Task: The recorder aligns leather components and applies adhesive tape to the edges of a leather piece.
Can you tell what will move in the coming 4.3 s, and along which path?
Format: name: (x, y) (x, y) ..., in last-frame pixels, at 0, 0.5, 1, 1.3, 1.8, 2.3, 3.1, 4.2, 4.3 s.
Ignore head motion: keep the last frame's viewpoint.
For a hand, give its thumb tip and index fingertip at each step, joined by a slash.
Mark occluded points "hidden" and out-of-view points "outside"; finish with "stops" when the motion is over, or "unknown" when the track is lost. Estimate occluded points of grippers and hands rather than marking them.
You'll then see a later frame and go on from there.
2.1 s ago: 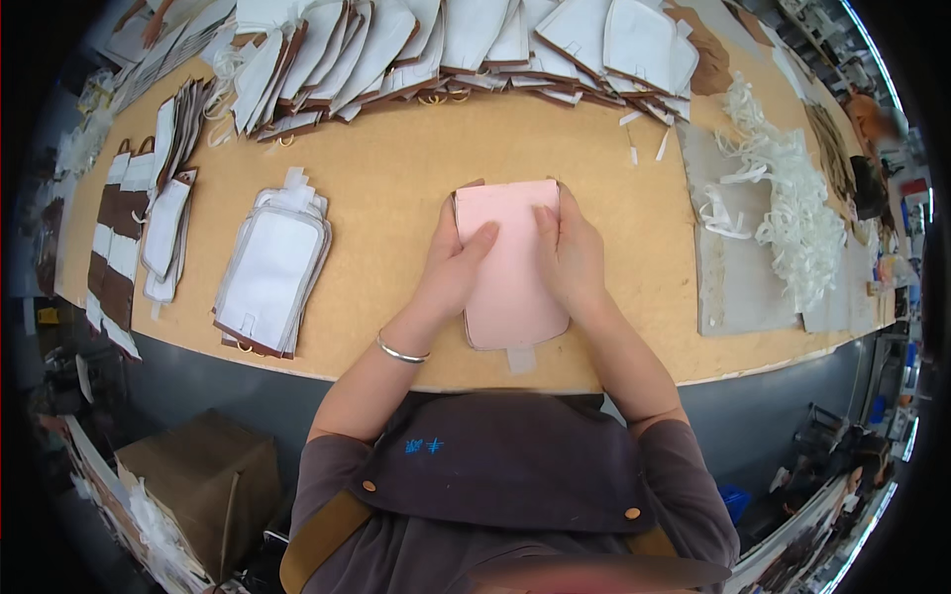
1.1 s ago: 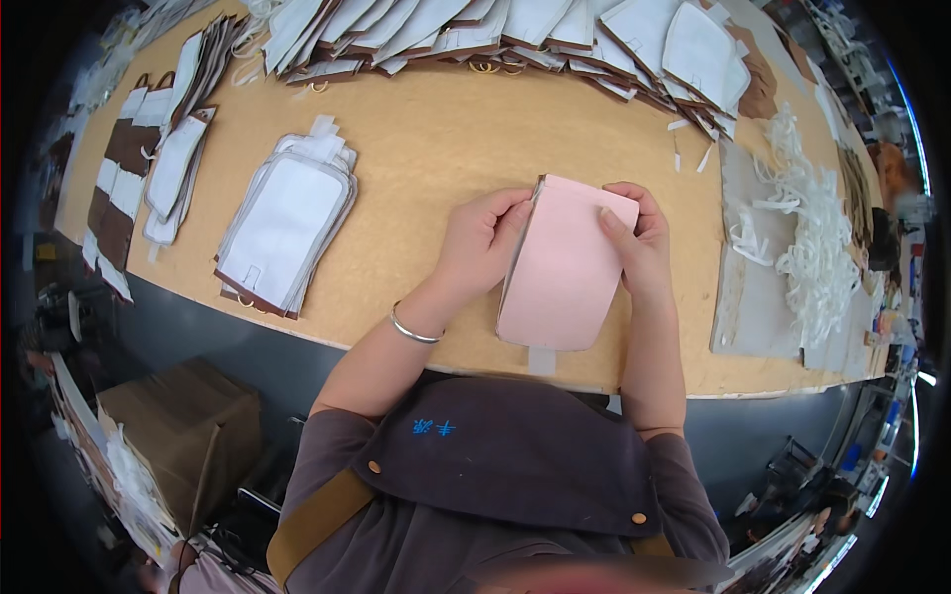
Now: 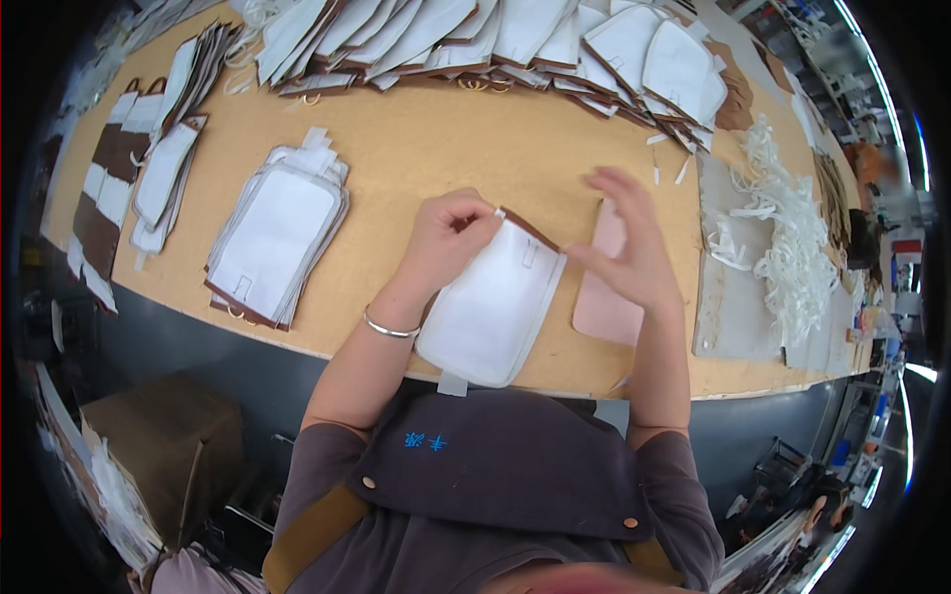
pink leather piece stack: (603, 290) (603, 290) (622, 273) (621, 290) (618, 328) (612, 391) (578, 383) (571, 372) (571, 372)
white panel with brown leather edge: (490, 300) (721, 72) (685, 122) stops
left hand: (491, 220)/(496, 224) (416, 165)/(439, 153) (557, 316)/(577, 287) (555, 333)/(575, 310) (552, 368)/(577, 359) (552, 340)/(564, 323) (532, 342)/(550, 330) (522, 335)/(539, 327) (525, 336)/(540, 329)
right hand: (579, 241)/(594, 195) (737, 111)/(731, 110) (631, 272)/(651, 257) (604, 286)/(625, 252) (617, 295)/(637, 267) (611, 358)/(608, 339) (598, 348)/(587, 335) (591, 345)/(585, 335) (591, 345)/(585, 335)

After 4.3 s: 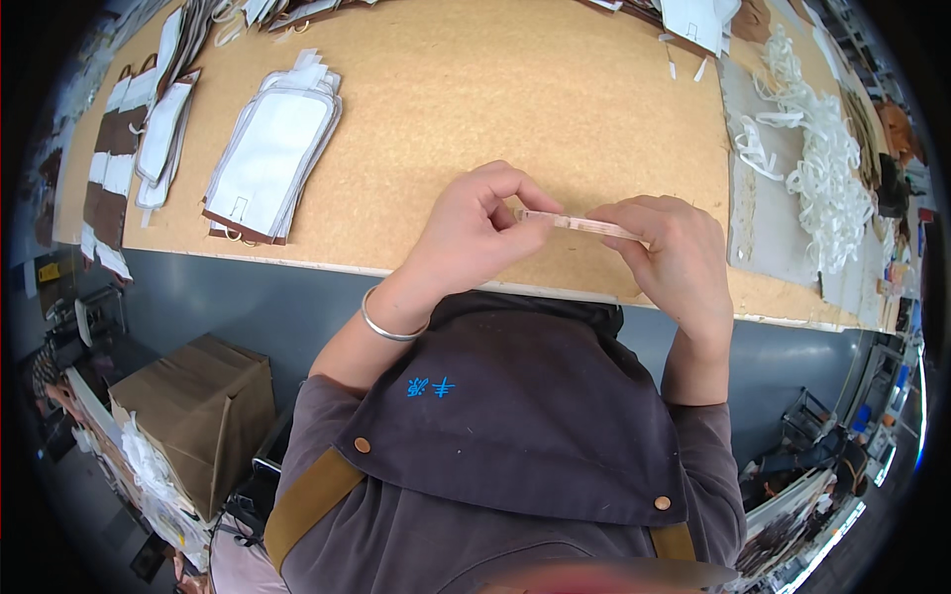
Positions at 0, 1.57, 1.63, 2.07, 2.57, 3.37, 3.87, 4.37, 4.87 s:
pink leather piece stack: (582, 226) (583, 222) (583, 222) (583, 222) (585, 219) (587, 178) (588, 215) stops
left hand: (536, 222)/(553, 214) (525, 212)/(552, 212) (526, 212)/(551, 212) (524, 212)/(553, 210) (528, 200)/(552, 206) (562, 218)/(546, 135) (598, 270)/(551, 128) (555, 243)/(544, 130) (574, 270)/(558, 144)

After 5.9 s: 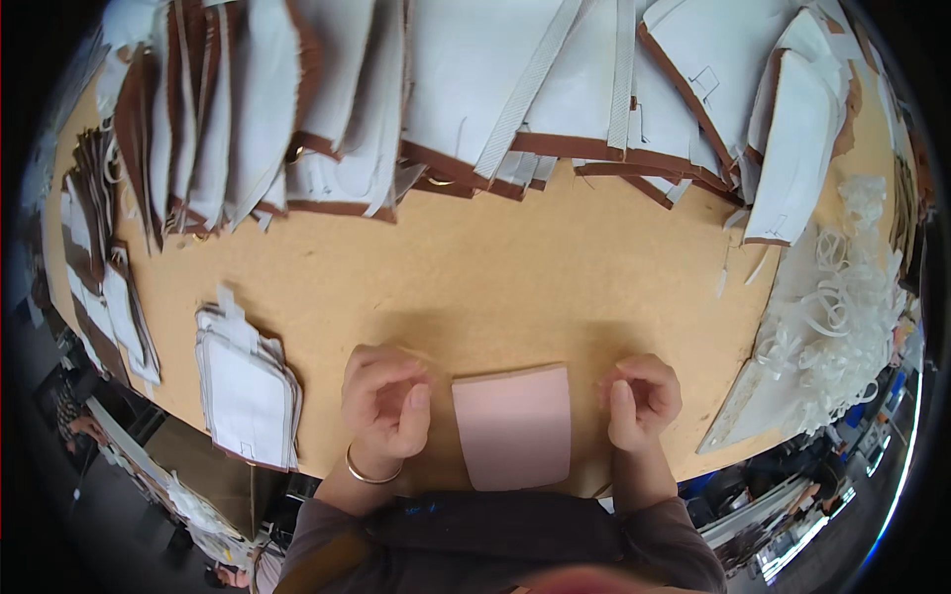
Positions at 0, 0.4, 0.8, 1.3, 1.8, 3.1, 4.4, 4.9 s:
white and green packet: hidden hidden hidden hidden (519, 521) (519, 521) (519, 521) (532, 543)
left hand: (419, 382)/(412, 364) (421, 357)/(421, 344) (364, 349)/(357, 324) (472, 528)/(483, 518) (515, 512)/(521, 511) (517, 525)/(523, 527) stops
right hand: (612, 381)/(621, 370) (592, 359)/(599, 347) (576, 423)/(588, 399) (549, 509)/(551, 502) (519, 540)/(515, 534) (505, 447)/(497, 434) (515, 493)/(512, 482) (531, 525)/(532, 522)

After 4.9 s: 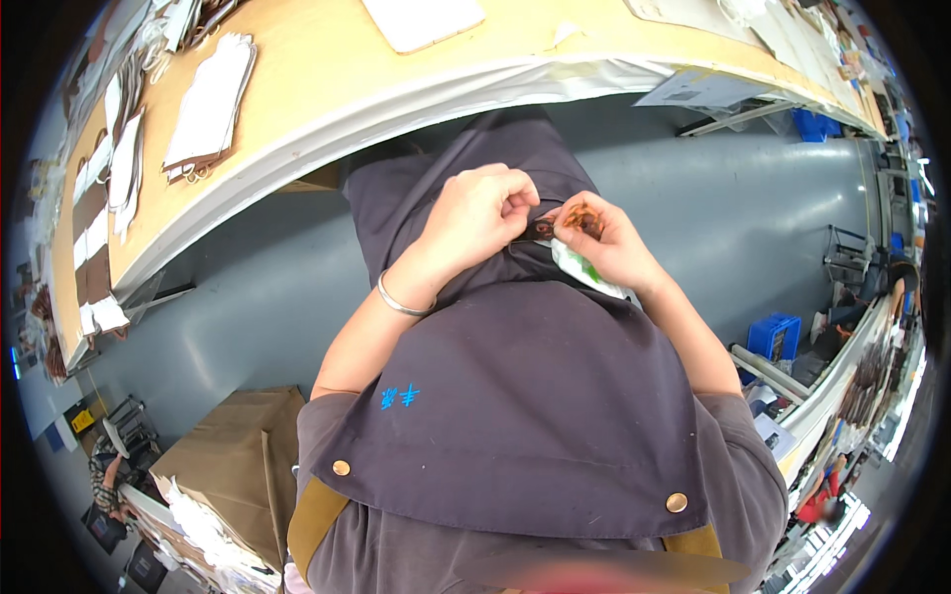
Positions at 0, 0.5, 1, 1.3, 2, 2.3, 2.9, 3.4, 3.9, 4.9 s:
red-handled thread snips: hidden hidden hidden (474, 269) (464, 255) (546, 267) (599, 163) (593, 167) (579, 158) (530, 149)
brown and orange patterned bundle: (582, 221) (586, 214) (563, 255) (508, 232) hidden hidden hidden hidden hidden hidden
white and green packet: (585, 270) (592, 262) (560, 268) (519, 243) hidden hidden (558, 218) (558, 218) (558, 218) hidden
left hand: (521, 209)/(530, 199) (518, 244)/(520, 243) (527, 241)/(525, 234) (436, 281)/(441, 280) (416, 275)/(416, 264) (536, 280)/(562, 256) (467, 131)/(441, 119) (489, 121)/(487, 115) (493, 136)/(492, 132) (497, 130)/(508, 133)
right hand: (559, 228)/(559, 224) (573, 218)/(576, 211) (563, 276)/(548, 234) (531, 247)/(517, 232) (555, 298)/(535, 237) (521, 272)/(498, 224) (590, 161)/(568, 158) (581, 166)/(563, 175) (566, 159)/(553, 171) (525, 145)/(512, 152)

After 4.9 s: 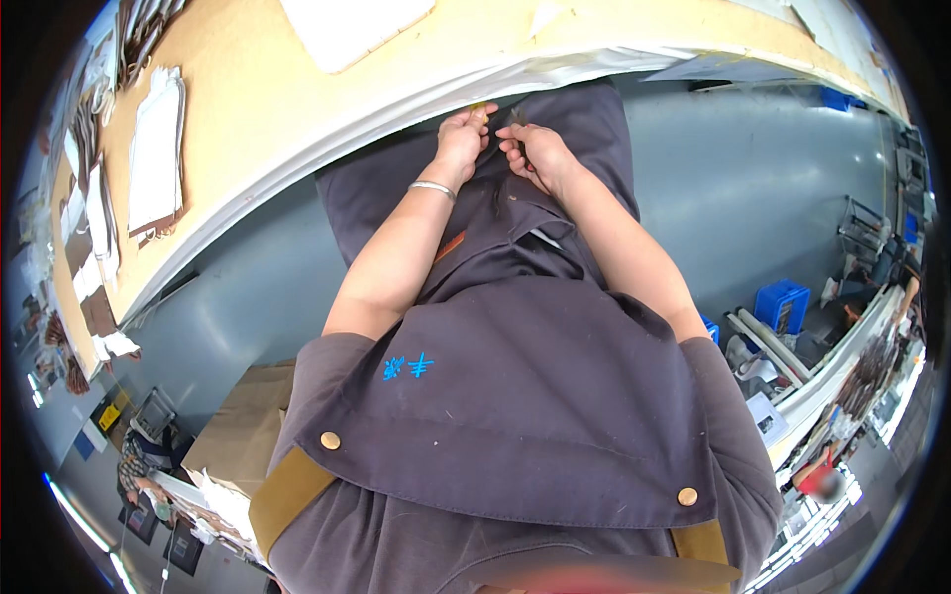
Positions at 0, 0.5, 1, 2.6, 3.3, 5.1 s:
red-handled thread snips: (519, 131) (507, 143) (501, 148) (505, 145) stops
yellow adhesive tape: (478, 110) (478, 108) (487, 111) (501, 118) stops
left hand: (482, 108)/(494, 109) (479, 110)/(478, 109) (483, 114)/(482, 111) (491, 119)/(497, 127) (494, 120)/(499, 127) (496, 121)/(505, 128)
right hand: (513, 126)/(499, 136) (508, 119)/(490, 141) (500, 131)/(485, 152) (505, 123)/(500, 136) stops

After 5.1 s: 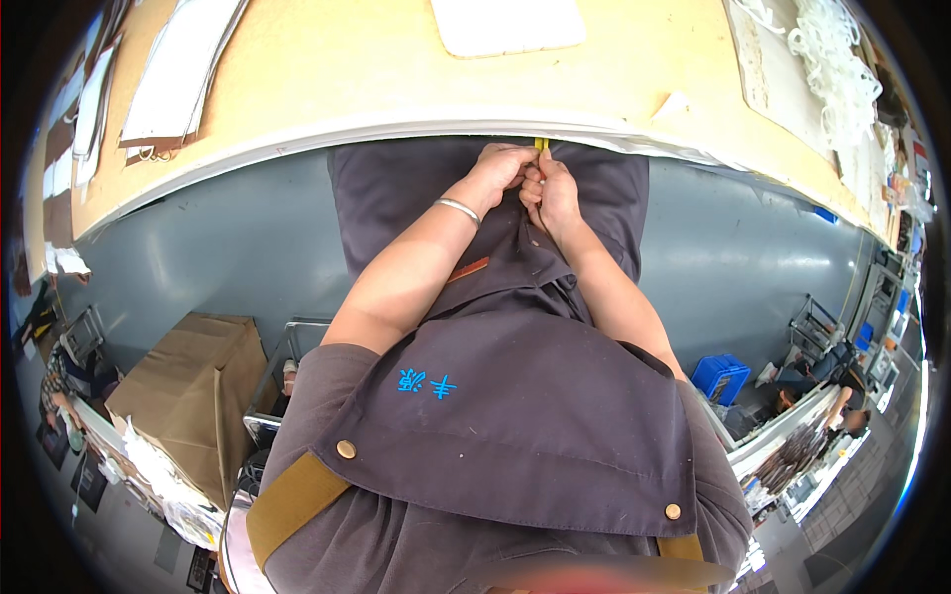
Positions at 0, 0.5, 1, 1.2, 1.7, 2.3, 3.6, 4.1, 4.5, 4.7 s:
red-handled thread snips: (541, 171) (547, 174) (571, 166) (567, 157) (563, 149) (561, 148) (556, 297) hidden hidden hidden
yellow adhesive tape: (541, 144) (541, 145) (534, 143) (534, 141) (532, 140) (532, 143) (520, 152) (529, 154) (495, 139) (496, 147)
left hand: (538, 150)/(542, 159) (536, 148)/(537, 151) (539, 153)/(531, 147) (538, 153)/(529, 147) (535, 151)/(529, 146) (535, 154)/(530, 147) (509, 157)/(510, 154) (500, 164)/(517, 144) (465, 154)/(485, 136) (462, 156)/(482, 138)
right hand: (546, 148)/(540, 162) (551, 153)/(544, 165) (564, 150)/(562, 169) (556, 142)/(556, 159) (548, 133)/(550, 149) (547, 134)/(549, 150) (575, 308)/(560, 296) (552, 244)/(549, 225) (544, 216)/(541, 201) (538, 217)/(538, 206)

